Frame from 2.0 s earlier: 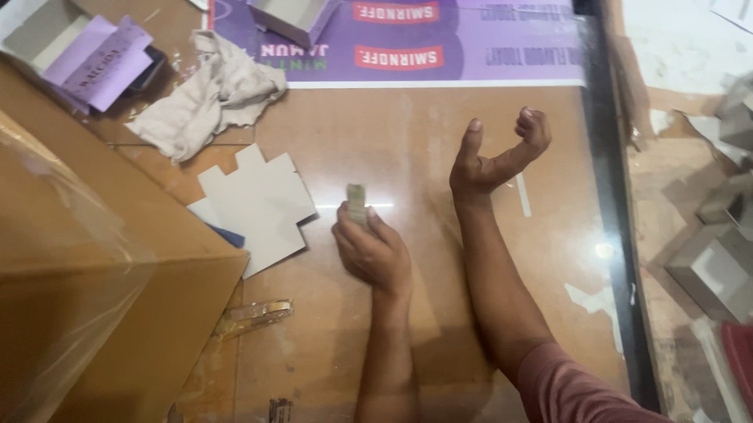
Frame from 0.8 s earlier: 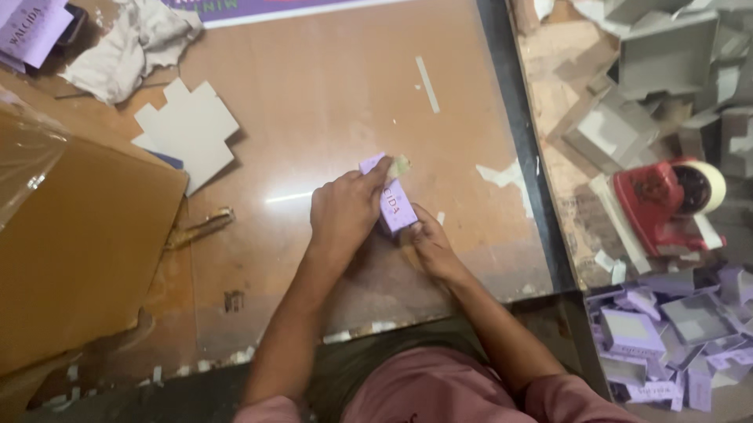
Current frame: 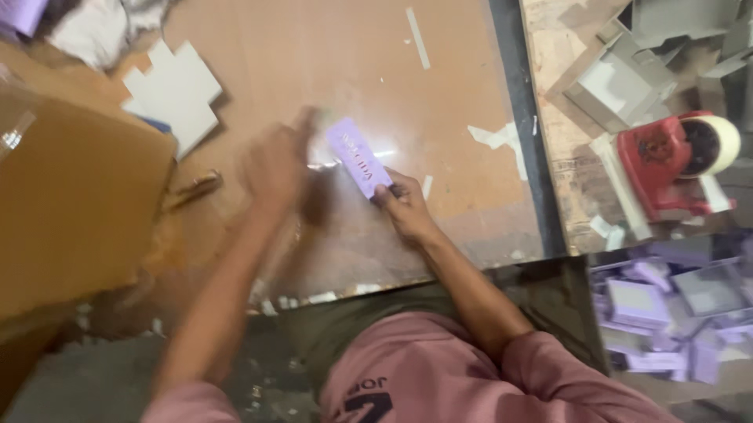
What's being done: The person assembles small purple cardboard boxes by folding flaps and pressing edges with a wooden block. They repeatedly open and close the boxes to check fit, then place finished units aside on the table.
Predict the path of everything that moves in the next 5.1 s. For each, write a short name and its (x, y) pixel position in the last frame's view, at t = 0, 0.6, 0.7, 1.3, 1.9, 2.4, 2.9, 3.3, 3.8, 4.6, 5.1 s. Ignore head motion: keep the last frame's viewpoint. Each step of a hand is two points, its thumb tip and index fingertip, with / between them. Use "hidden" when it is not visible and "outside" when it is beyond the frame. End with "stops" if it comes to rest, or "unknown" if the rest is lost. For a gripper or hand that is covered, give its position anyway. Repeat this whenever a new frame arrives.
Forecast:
small purple cardboard box: (358, 159) (366, 168) (378, 168) (368, 184) (385, 179) (363, 195) (370, 187) (380, 194) (435, 163) (427, 167) (414, 168)
flat wooden pressing stick: (294, 141) (359, 211) (346, 178) (320, 164) (339, 161) (317, 173) (346, 189) (350, 189) (330, 155) (367, 167) (402, 191)
left hand: (310, 135)/(314, 115) (365, 208)/(380, 177) (348, 183)/(360, 153) (331, 165)/(331, 148) (360, 169)/(373, 144) (324, 181)/(328, 156) (352, 192)/(360, 165) (356, 187)/(367, 162) (356, 157)/(364, 145) (394, 177)/(407, 173) (424, 198)/(442, 187)
right hand: (378, 192)/(368, 177) (388, 202)/(377, 186) (387, 202)/(378, 192) (387, 216)/(378, 204) (396, 207)/(388, 192) (382, 225)/(371, 195) (391, 224)/(381, 212) (396, 220)/(387, 202) (418, 227)/(470, 144) (422, 205)/(467, 142) (420, 209)/(464, 143)

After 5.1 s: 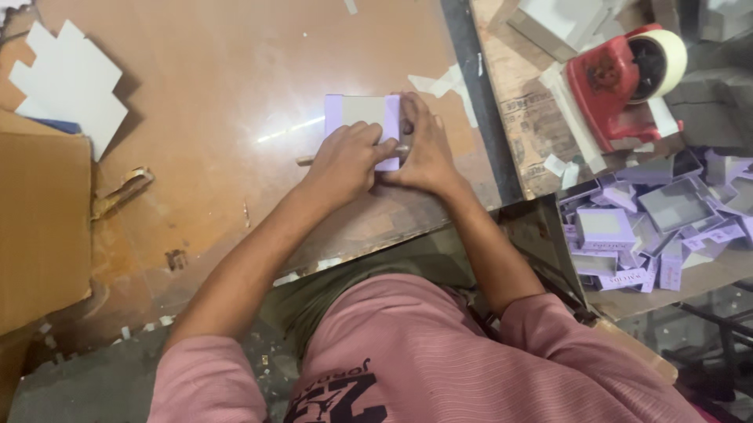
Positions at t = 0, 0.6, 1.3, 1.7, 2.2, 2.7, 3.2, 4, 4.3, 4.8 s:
small purple cardboard box: (362, 127) (369, 137) (362, 126) (360, 124) (354, 133) (347, 151) (348, 171) (333, 176) stops
flat wooden pressing stick: (353, 155) (342, 98) (308, 166) (308, 159) (358, 213) (224, 179) (222, 164) stops
left hand: (375, 159)/(392, 144) (369, 94)/(378, 88) (313, 160)/(311, 118) (307, 154)/(306, 111) (369, 215)/(377, 173) (272, 144)/(254, 124) (321, 166)/(293, 138) (304, 195)/(300, 173) (315, 206)/(292, 167) (314, 203)/(295, 171)
right hand: (377, 171)/(411, 90) (374, 180)/(407, 95) (352, 166)/(400, 110) (355, 172)/(397, 109) (359, 179)/(408, 118) (362, 198)/(401, 117) (353, 175)/(370, 125) (356, 184)/(367, 156) (361, 194)/(359, 164) (364, 185)/(363, 167)

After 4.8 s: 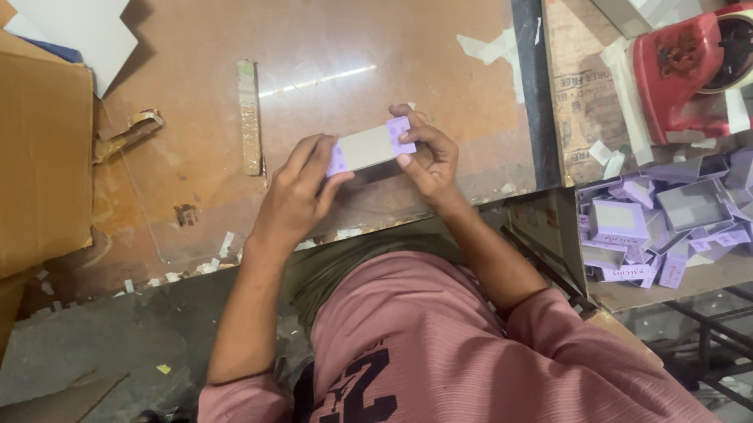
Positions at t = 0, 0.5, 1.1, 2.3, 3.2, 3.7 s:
small purple cardboard box: (369, 149) (370, 153) (374, 151) (356, 83) (481, 200) (650, 244)
flat wooden pressing stick: (249, 118) (249, 118) (249, 118) (249, 118) (264, 138) (263, 143)
left hand: (351, 174)/(334, 137) (349, 175)/(335, 137) (351, 177)/(333, 145) (330, 129)/(319, 118) (282, 154)/(259, 133) (262, 156)/(243, 136)
right hand: (401, 158)/(403, 138) (399, 157)/(397, 122) (403, 159)/(397, 112) (389, 132)/(396, 120) (481, 249)/(519, 229) (630, 260)/(676, 263)

